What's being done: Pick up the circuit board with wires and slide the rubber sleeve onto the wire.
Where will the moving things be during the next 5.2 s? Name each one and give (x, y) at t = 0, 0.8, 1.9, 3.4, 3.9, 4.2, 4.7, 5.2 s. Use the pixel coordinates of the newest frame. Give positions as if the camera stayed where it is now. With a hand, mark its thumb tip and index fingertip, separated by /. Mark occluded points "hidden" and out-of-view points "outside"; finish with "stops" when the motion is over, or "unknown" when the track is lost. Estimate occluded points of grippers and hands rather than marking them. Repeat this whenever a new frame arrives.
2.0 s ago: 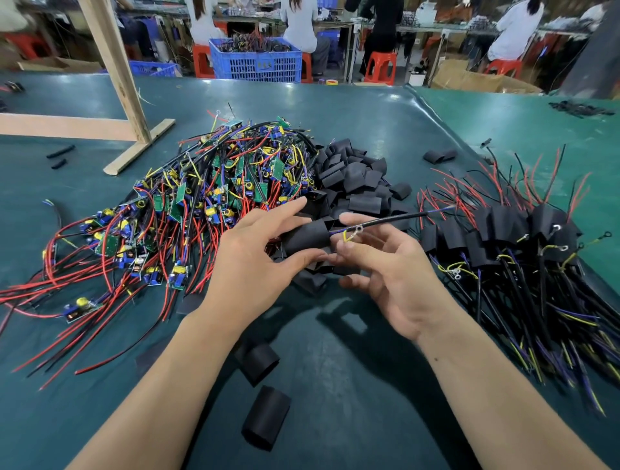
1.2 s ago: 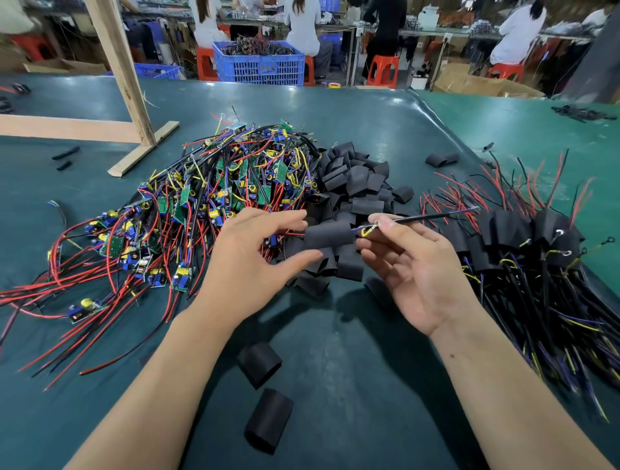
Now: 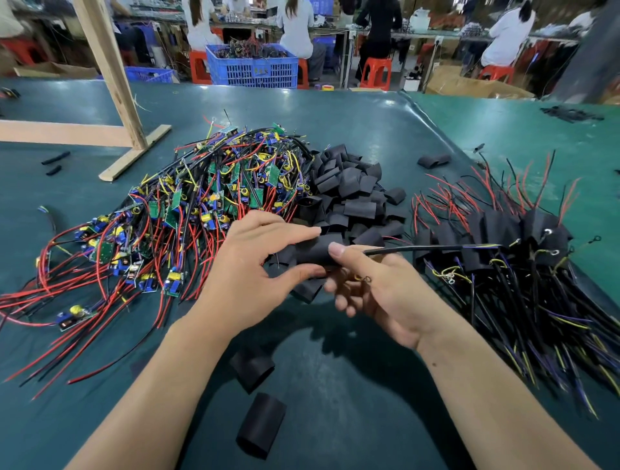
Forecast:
circuit board with wires: hidden (264, 235) (266, 241) (341, 255) (419, 209) (423, 209) (417, 212) (430, 212)
left hand: (320, 264)/(314, 225) (285, 223)/(285, 200) (277, 246)/(262, 229) (325, 270)/(328, 261) (278, 226)/(261, 210) (319, 299)/(328, 271) (317, 296)/(317, 267) (293, 266)/(301, 235)
right hand: (328, 247)/(323, 268) (437, 207)/(435, 210) (377, 221)/(365, 232) (342, 236)/(339, 245) (431, 202)/(422, 194) (435, 205)/(426, 194) (428, 206)/(419, 196) (443, 206)/(434, 194)

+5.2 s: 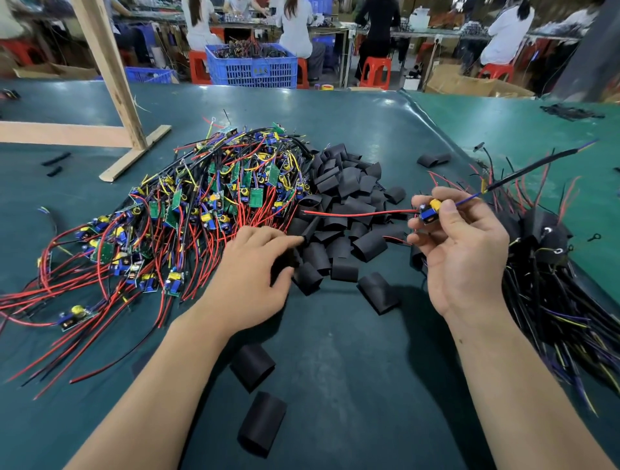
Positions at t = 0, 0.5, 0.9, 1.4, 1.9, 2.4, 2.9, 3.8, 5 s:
circuit board with wires: (429, 211) (420, 215) (421, 215) (426, 213) (429, 213) (431, 214) (425, 220) (413, 231) (365, 239)
black rubber sleeve: hidden hidden hidden hidden hidden hidden (276, 272) (254, 255) (291, 260)
left hand: (293, 266)/(301, 234) (321, 268)/(331, 251) (309, 262)/(313, 245) (303, 237)/(295, 240) (280, 228)/(267, 234) (307, 243)/(310, 220) (290, 283)/(292, 225) (274, 262)/(273, 230) (309, 273)/(309, 229)
right hand: (443, 204)/(433, 193) (433, 209)/(424, 198) (433, 209)/(424, 199) (439, 206)/(430, 197) (442, 203)/(433, 194) (440, 195)/(444, 188) (431, 203)/(433, 193) (415, 217)/(422, 192) (370, 228)/(366, 212)

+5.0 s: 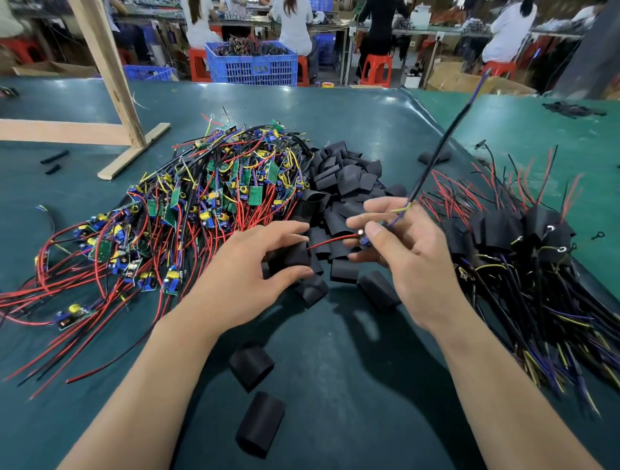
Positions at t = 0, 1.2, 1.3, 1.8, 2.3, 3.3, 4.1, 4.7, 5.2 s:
circuit board with wires: (365, 237) (326, 243) (326, 245) (327, 241) (327, 240) (334, 235) hidden hidden hidden
black rubber sleeve: (291, 259) (298, 255) (296, 252) (303, 248) (303, 245) (309, 239) hidden hidden hidden
left hand: (308, 271)/(309, 227) (320, 261)/(324, 221) (315, 258)/(317, 220) (323, 259)/(320, 220) (324, 257)/(312, 212) (317, 253)/(300, 205) (285, 219)/(283, 202) (290, 250)/(283, 233) (252, 246)/(244, 240)
right hand: (370, 226)/(366, 210) (335, 246)/(342, 239) (330, 254)/(337, 245) (335, 240)/(331, 230) (337, 238)/(338, 232) (338, 239)/(333, 229) (466, 215)/(458, 213) (427, 232)/(424, 212) (375, 240)/(373, 229)

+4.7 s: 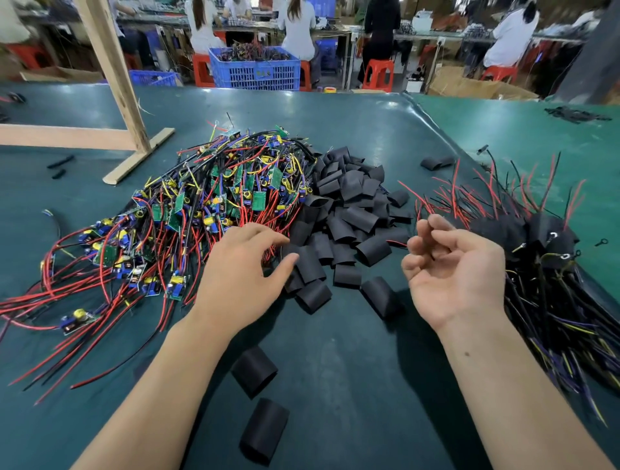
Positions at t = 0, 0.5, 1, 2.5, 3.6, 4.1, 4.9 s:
circuit board with wires: hidden hidden hidden (215, 201) (230, 184) (332, 243) (411, 220)
left hand: (294, 255)/(286, 238) (255, 251)/(247, 245) (238, 238)/(242, 247) (216, 198)/(216, 216) (232, 176)/(230, 194) (326, 221)/(340, 223) (299, 273)/(309, 246)
right hand: (430, 238)/(427, 218) (378, 246)/(376, 235) (369, 250)/(367, 239) (376, 246)/(375, 235) (366, 251)/(361, 246) (341, 234)/(320, 249) (406, 211)/(410, 220)

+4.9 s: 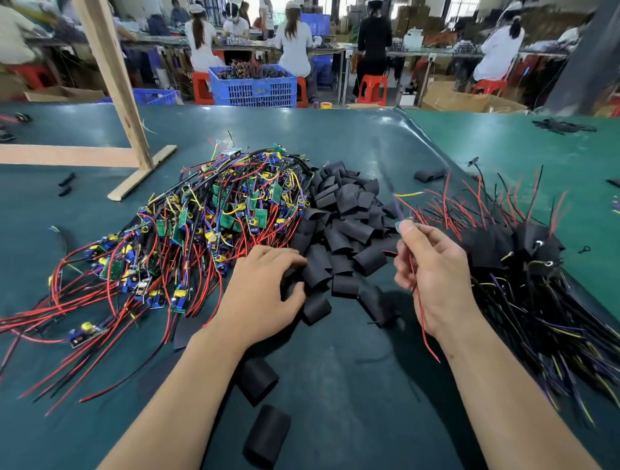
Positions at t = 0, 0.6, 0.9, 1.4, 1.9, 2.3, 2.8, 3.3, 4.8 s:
circuit board with wires: (404, 233) (370, 265) (363, 251) (419, 203) (450, 196) (423, 203) (398, 217) (385, 221) (358, 257)
black rubber sleeve: (291, 281) (298, 276) (297, 265) (316, 271) (318, 268) (310, 260) (307, 259) (324, 273) (329, 271)
left hand: (299, 284)/(308, 258) (309, 275)/(308, 263) (300, 274)/(293, 266) (337, 288)/(307, 288) (337, 287)/(314, 277) (330, 278)/(305, 271) (324, 274)/(303, 269) (338, 288)/(318, 284) (345, 285)/(320, 281)
right hand: (400, 224)/(404, 232) (354, 260)/(354, 284) (361, 244)/(352, 268) (396, 222)/(391, 195) (417, 216)/(426, 182) (398, 224)/(402, 192) (392, 232)/(388, 202) (377, 236)/(374, 209) (357, 256)/(361, 245)

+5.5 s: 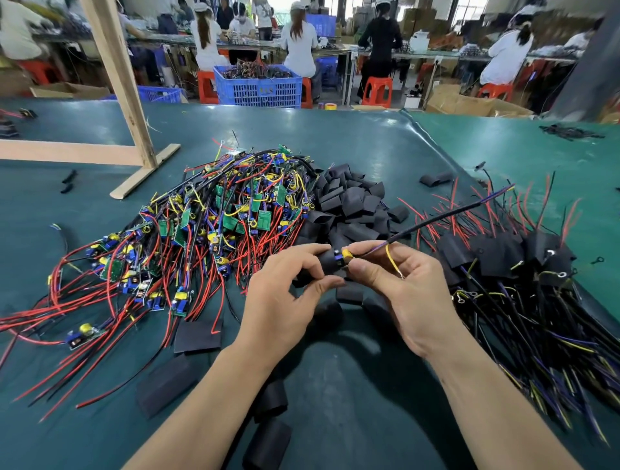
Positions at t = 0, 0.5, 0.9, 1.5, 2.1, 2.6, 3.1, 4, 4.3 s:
left hand: (339, 278)/(324, 276) (343, 282)/(324, 279) (329, 275)/(330, 259) (319, 270)/(331, 257) (320, 265)/(318, 245) (329, 275)/(328, 248) (327, 278)/(331, 246) (341, 275)/(331, 248) (326, 271)/(331, 245)
right hand: (352, 267)/(350, 251) (347, 273)/(350, 260) (351, 271)/(350, 258) (350, 272)/(350, 265) (348, 267)/(348, 257) (354, 264)/(357, 255) stops

